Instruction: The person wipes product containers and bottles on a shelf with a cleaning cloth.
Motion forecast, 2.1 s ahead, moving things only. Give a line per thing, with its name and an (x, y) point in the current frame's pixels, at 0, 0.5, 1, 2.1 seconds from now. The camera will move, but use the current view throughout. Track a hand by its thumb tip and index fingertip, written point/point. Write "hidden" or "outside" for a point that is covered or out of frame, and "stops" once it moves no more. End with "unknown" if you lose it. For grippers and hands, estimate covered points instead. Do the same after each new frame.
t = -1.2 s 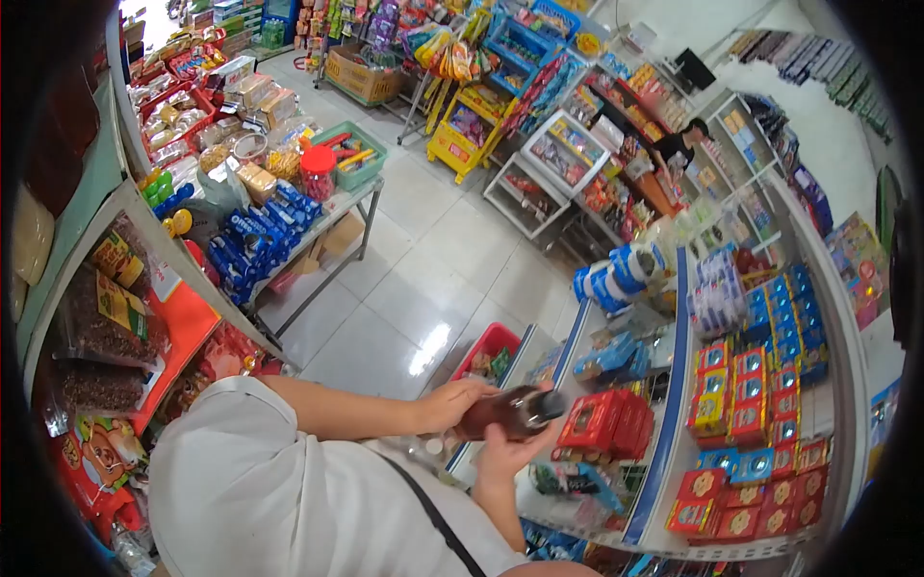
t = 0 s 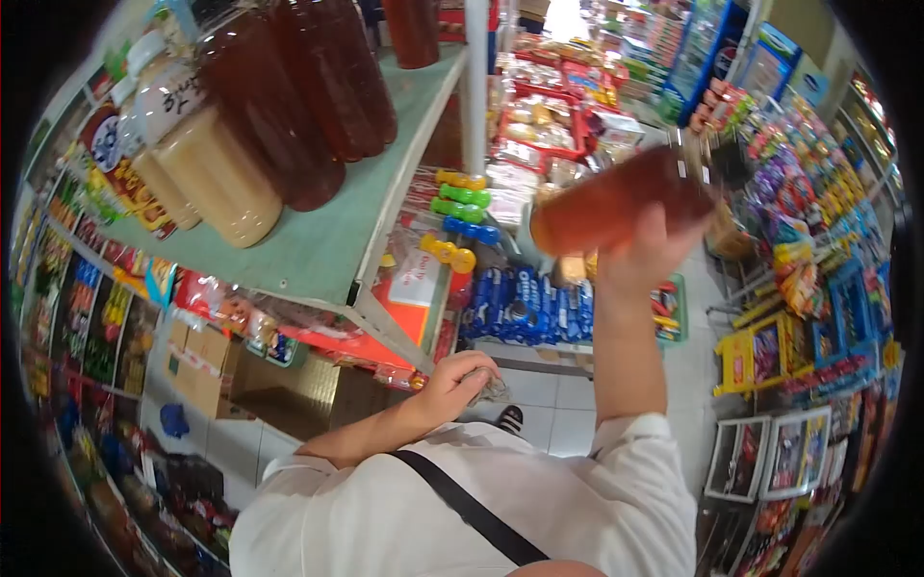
brown drink bottle with black cap: (635, 198) (415, 22) (388, 17) hidden
gray cleaning cloth: (488, 385) (400, 436) (345, 427) (514, 454)
left hand: (484, 375)/(493, 377) (366, 446)/(397, 420) (308, 440)/(348, 411) (513, 406)/(538, 396)
right hand: (654, 207)/(693, 164) outside outside (531, 466)/(529, 444)

